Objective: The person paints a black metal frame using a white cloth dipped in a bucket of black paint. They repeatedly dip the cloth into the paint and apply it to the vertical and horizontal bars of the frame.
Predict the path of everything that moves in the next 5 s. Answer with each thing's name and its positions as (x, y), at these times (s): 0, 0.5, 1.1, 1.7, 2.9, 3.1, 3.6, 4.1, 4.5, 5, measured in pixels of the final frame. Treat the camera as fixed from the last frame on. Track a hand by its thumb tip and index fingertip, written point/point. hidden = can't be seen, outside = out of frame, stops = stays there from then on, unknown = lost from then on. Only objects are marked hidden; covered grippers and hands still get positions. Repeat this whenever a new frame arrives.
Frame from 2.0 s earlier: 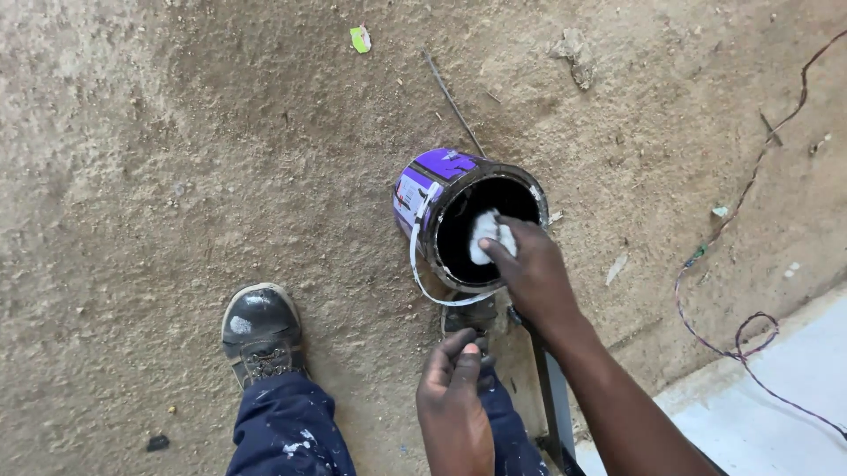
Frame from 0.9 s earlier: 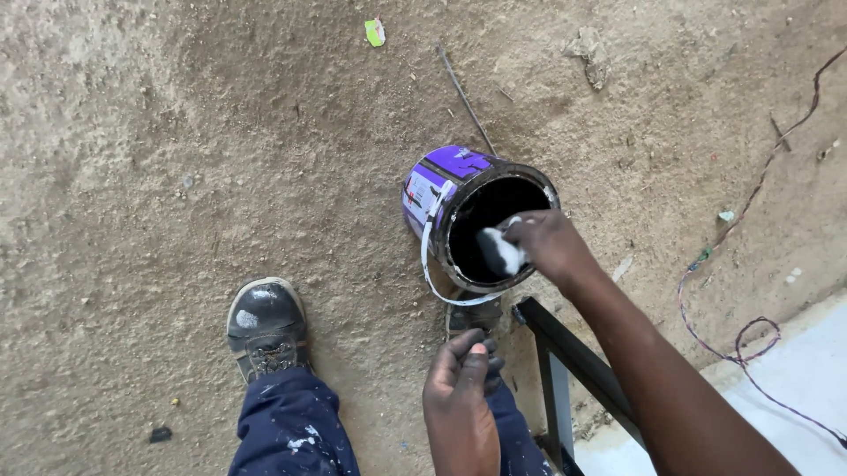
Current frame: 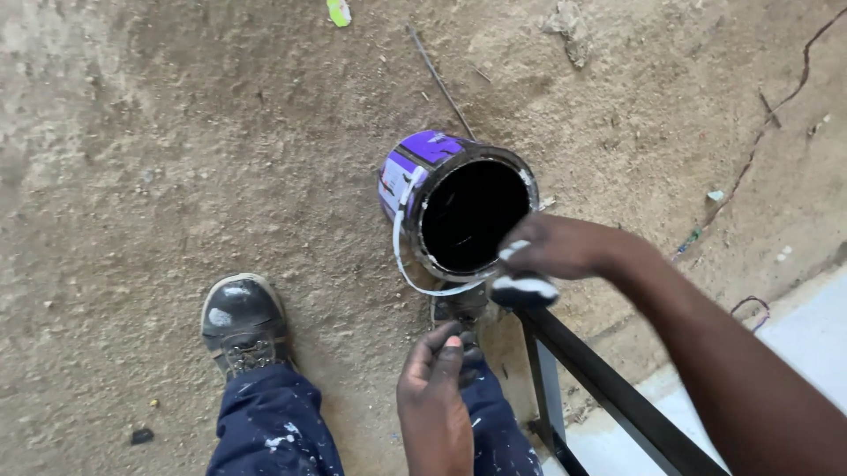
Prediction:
paint-stained white cloth: (521, 286) (523, 286) (577, 357) (528, 290) (616, 342) (730, 475) (529, 294) (569, 308) (672, 395) (620, 342)
left hand: (454, 342)/(456, 324) (475, 340)/(477, 326) (496, 340)/(496, 328) (518, 351)/(518, 344) (590, 378)/(586, 369) (582, 367)/(583, 364) (572, 371)/(569, 362) (600, 387)/(587, 374) (636, 385)/(609, 368) (581, 370)/(566, 358)
right hand: (507, 267)/(512, 278) (521, 287)/(519, 283) (583, 342)/(564, 350) (532, 295)/(531, 289) (609, 340)/(605, 343) (723, 464)/(688, 457) (537, 290)/(537, 287) (570, 300)/(560, 297) (667, 390)/(666, 389) (626, 341)/(610, 327)

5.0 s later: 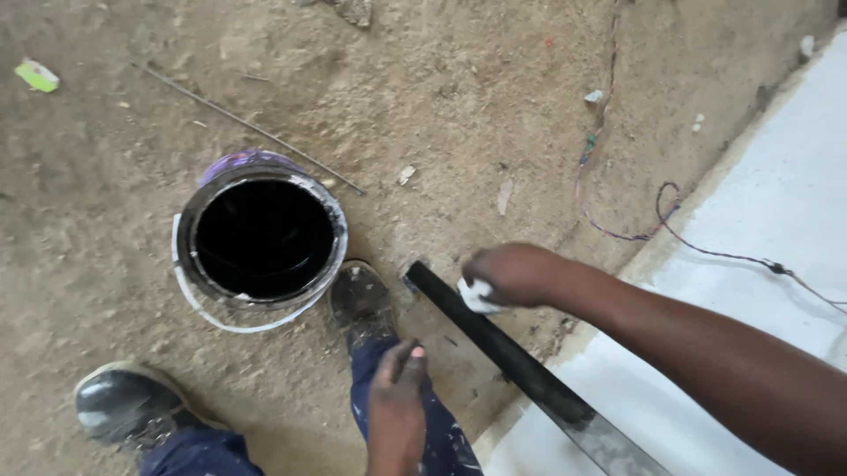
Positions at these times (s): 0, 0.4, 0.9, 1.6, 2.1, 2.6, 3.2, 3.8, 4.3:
purple-labelled paint bucket: (261, 231) (261, 231) (268, 223) outside hidden hidden hidden hidden hidden
paint-stained white cloth: (479, 296) (348, 295) (323, 372) hidden hidden hidden hidden hidden hidden
left hand: (415, 349)/(415, 336) (251, 320)/(224, 311) (258, 330)/(244, 330) outside unknown
right hand: (482, 295)/(469, 284) (342, 275)/(346, 273) (333, 352)/(329, 344) unknown

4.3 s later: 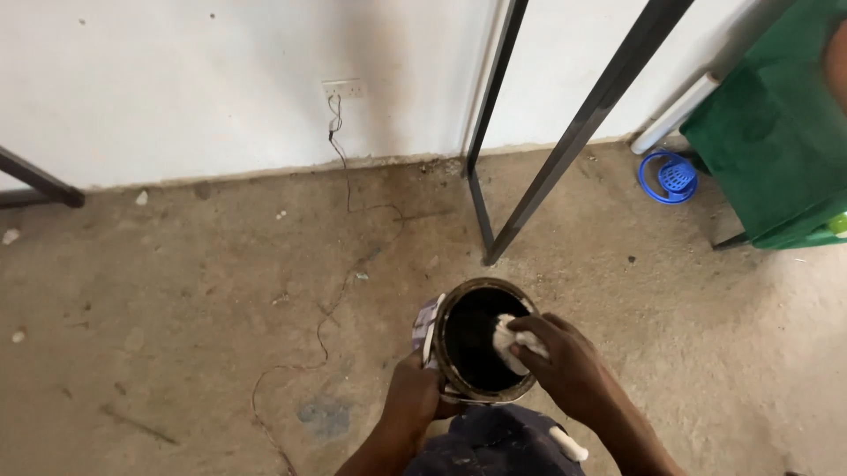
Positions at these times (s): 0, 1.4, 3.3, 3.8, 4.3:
purple-labelled paint bucket: (479, 340) (464, 379) hidden hidden (473, 251)
paint-stained white cloth: (512, 342) (495, 369) hidden hidden (495, 247)
left hand: (439, 376)/(456, 358) (428, 400)/(446, 373) unknown
right hand: (512, 347)/(508, 330) (500, 342)/(496, 362) unknown

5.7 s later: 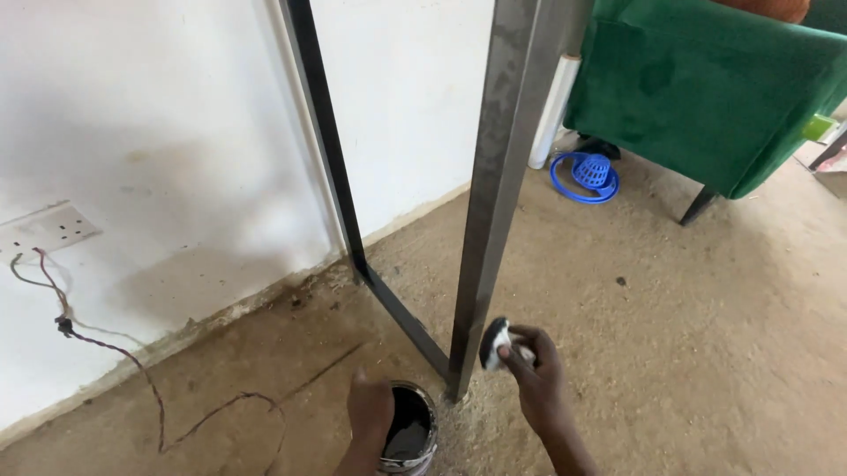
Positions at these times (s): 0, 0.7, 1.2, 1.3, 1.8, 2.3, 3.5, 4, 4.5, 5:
paint-stained white cloth: (500, 345) (509, 267) (470, 360) (479, 383) (496, 207) hidden (517, 282) outside outside outside
left hand: (384, 377)/(363, 365) (414, 314)/(410, 285) (419, 314)/(426, 287) (419, 325)/(424, 300) (398, 325)/(405, 304) (352, 370)/(367, 356) (400, 274)/(404, 238) (496, 69)/(482, 12) (457, 116)/(445, 85) outside
right hand: (506, 346)/(509, 335) (521, 266)/(518, 267) (481, 353)/(482, 350) (483, 371)/(483, 369) (481, 228)/(504, 198) (451, 367)/(451, 360) (522, 275)/(521, 279) outside (524, 159)/(525, 158) outside

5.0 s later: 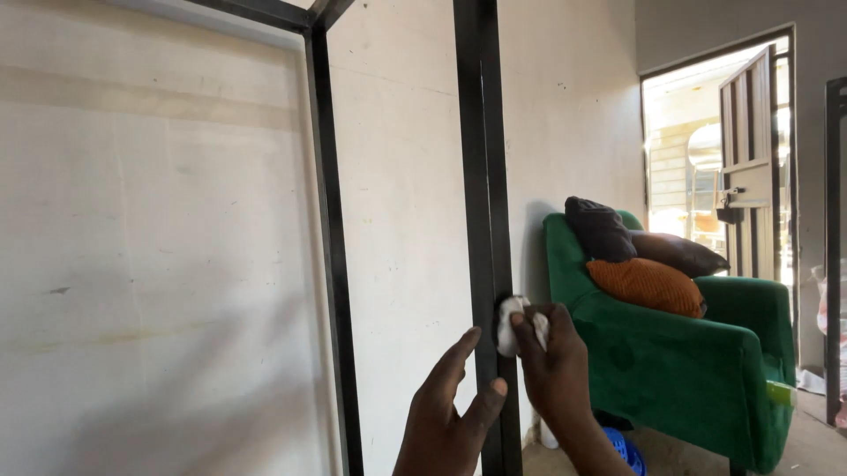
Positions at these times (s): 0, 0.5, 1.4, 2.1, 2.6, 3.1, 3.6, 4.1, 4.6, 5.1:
paint-stained white cloth: (516, 327) (498, 54) (510, 293) (542, 398) outside outside outside outside outside outside
left hand: (500, 384)/(475, 331) (468, 43)/(446, 53) (438, 262)/(440, 252) (443, 473)/outside outside outside outside outside outside outside
right hand: (518, 320)/(525, 324) (496, 39)/(509, 54) (501, 296)/(517, 289) (539, 422)/(554, 401) outside outside outside outside outside outside

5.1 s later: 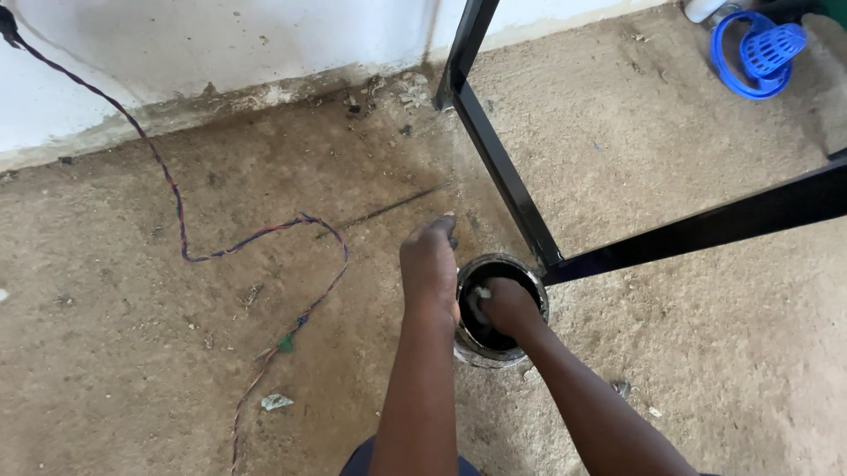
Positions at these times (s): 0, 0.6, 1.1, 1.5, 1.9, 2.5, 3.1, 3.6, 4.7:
paint-stained white cloth: (479, 303) (491, 318) (497, 322) (486, 314) (531, 313) (566, 309) (573, 285) (843, 244) outside
left hand: (451, 214)/(446, 211) (451, 212)/(444, 213) (465, 214)/(455, 213) (469, 216)/(459, 213) (506, 223)/(490, 227) (613, 288)/(594, 288) (625, 311)/(608, 305) (649, 295)/(626, 289) outside/(831, 216)
right hand: (484, 297)/(487, 299) (486, 297)/(494, 302) (491, 307)/(492, 310) (487, 297)/(490, 306) (540, 298)/(537, 304) (579, 317)/(576, 305) (588, 295)/(578, 291) outside outside

